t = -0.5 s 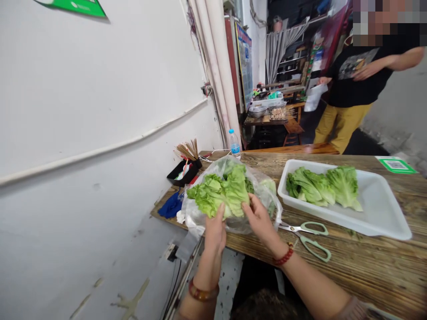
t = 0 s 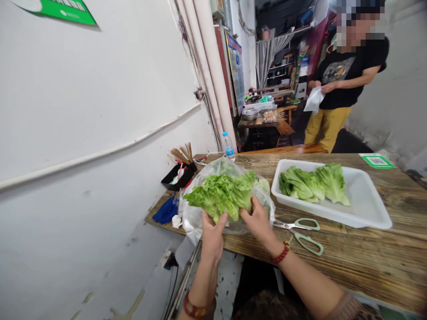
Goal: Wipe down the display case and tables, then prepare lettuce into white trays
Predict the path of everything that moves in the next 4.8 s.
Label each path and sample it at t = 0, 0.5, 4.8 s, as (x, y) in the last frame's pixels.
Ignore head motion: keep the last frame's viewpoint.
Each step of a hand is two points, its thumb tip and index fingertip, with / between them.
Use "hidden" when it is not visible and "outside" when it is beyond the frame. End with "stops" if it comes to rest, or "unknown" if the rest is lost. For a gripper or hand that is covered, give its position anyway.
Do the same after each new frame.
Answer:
bunch of lettuce leaves: (222, 196) (273, 185) hidden
left hand: (227, 213)/(214, 201) (276, 203)/(266, 192) unknown
right hand: (242, 210)/(242, 198) (299, 210)/(300, 197) unknown

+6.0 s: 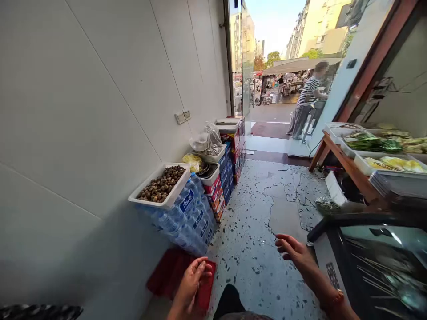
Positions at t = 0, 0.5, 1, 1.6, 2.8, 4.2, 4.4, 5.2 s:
clear plastic bag of peanuts: (207, 141) (207, 141) (207, 141) (207, 143) (208, 144) hidden (219, 141) (223, 142)
left hand: (206, 260)/(208, 260) (206, 161)/(204, 164) (199, 140)/(193, 133) (204, 131)/(204, 134) (203, 146)/(200, 149) (208, 153)/(206, 156) (208, 153)/(206, 156) unknown
right hand: (281, 239)/(275, 239) (247, 158)/(247, 163) (230, 133)/(230, 133) (216, 137)/(214, 137) (201, 129)/(198, 131) unknown

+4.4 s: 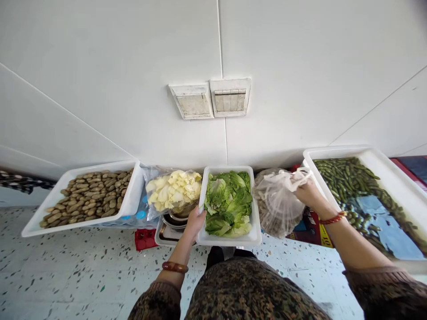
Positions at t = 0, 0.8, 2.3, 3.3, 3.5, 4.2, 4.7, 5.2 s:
white tray of loose lettuce: (228, 205) hidden (198, 229) (166, 265) (107, 315) hidden outside outside
clear plastic bag of peanuts: (279, 202) (289, 208) hidden (272, 195) (272, 195) hidden hidden hidden

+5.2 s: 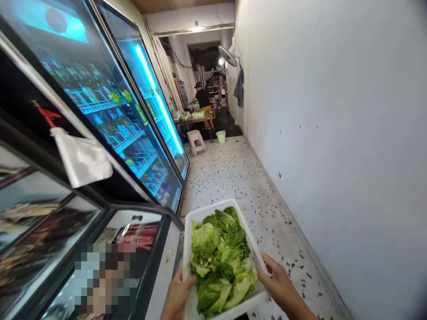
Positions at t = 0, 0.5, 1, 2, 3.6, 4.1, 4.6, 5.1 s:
clear plastic bag of lettuce: hidden (183, 116) (183, 116) (183, 116) (182, 111) (182, 107) stops
white tray of loose lettuce: (223, 262) (226, 169) (206, 142) (200, 121) hidden (203, 112) stops
right hand: (258, 271)/(250, 251) (239, 155)/(238, 154) (214, 130)/(213, 129) (204, 111)/(204, 112) unknown

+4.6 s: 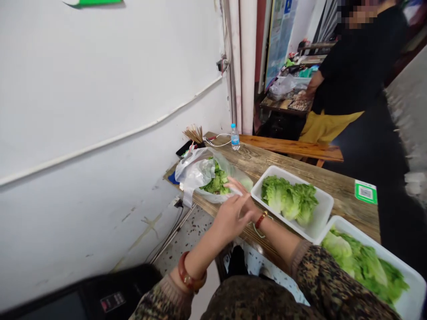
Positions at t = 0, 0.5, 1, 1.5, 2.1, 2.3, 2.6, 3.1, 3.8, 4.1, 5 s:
clear plastic bag of lettuce: (210, 177) (213, 169) (206, 165) (218, 165) (220, 169) (221, 169) (221, 172) (219, 172) (217, 176) (222, 173) (227, 161)
left hand: (252, 213)/(254, 198) (197, 169)/(193, 154) (183, 167)/(185, 168) (215, 160)/(217, 163) (211, 168)/(211, 147) (213, 168)/(218, 161) (213, 162)/(214, 163) (216, 156)/(219, 160) (201, 154)/(202, 155) (217, 175)/(220, 161) (234, 178)/(240, 163)
right hand: (230, 196)/(225, 189) (229, 166)/(224, 163) (224, 157)/(222, 161) (208, 162)/(207, 161) (217, 149)/(211, 158) (206, 163)/(207, 167) (217, 162)/(214, 160) (217, 155)/(218, 157) (224, 181)/(220, 181) (240, 196)/(248, 186) (283, 241)/(278, 236)

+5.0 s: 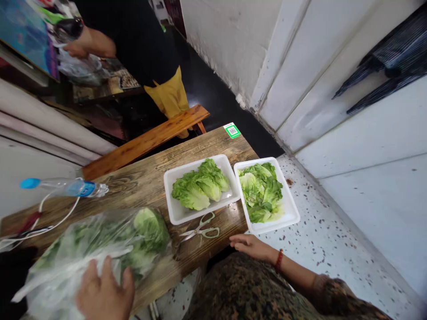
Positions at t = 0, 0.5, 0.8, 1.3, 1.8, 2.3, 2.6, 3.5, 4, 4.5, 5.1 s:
clear plastic bag of lettuce: (97, 258) (101, 267) stops
white tray of stacked lettuce: (202, 188) (203, 183) (182, 181) (180, 185) stops
white tray of loose lettuce: (266, 194) (269, 190) (264, 193) (251, 194) (240, 203) (232, 202) (234, 203) (240, 213) stops
scissors with pale green handles: (201, 230) (201, 230) (201, 230) (208, 226) (191, 235) (183, 248) (185, 249) (206, 263) stops
pale green lettuce leaf: hidden hidden hidden hidden hidden hidden hidden hidden (238, 207) (223, 218) (220, 219)
left hand: (134, 268)/(113, 252) (202, 209)/(204, 202) (193, 200)/(193, 195) (207, 227)/(203, 210) (211, 238)/(207, 215) (185, 259)/(194, 237) (192, 256)/(195, 235) (205, 223)/(198, 210) (239, 218)/(235, 214) (224, 218)/(219, 215) (223, 223)/(217, 212)
right hand: (235, 245)/(229, 241) (276, 215)/(275, 215) (265, 223)/(264, 221) (246, 225)/(245, 225) (232, 233)/(230, 234) (206, 238)/(196, 250) (239, 223)/(234, 216) (251, 202)/(246, 201) (256, 201)/(253, 202) (257, 198)/(251, 196) (260, 205)/(254, 198)

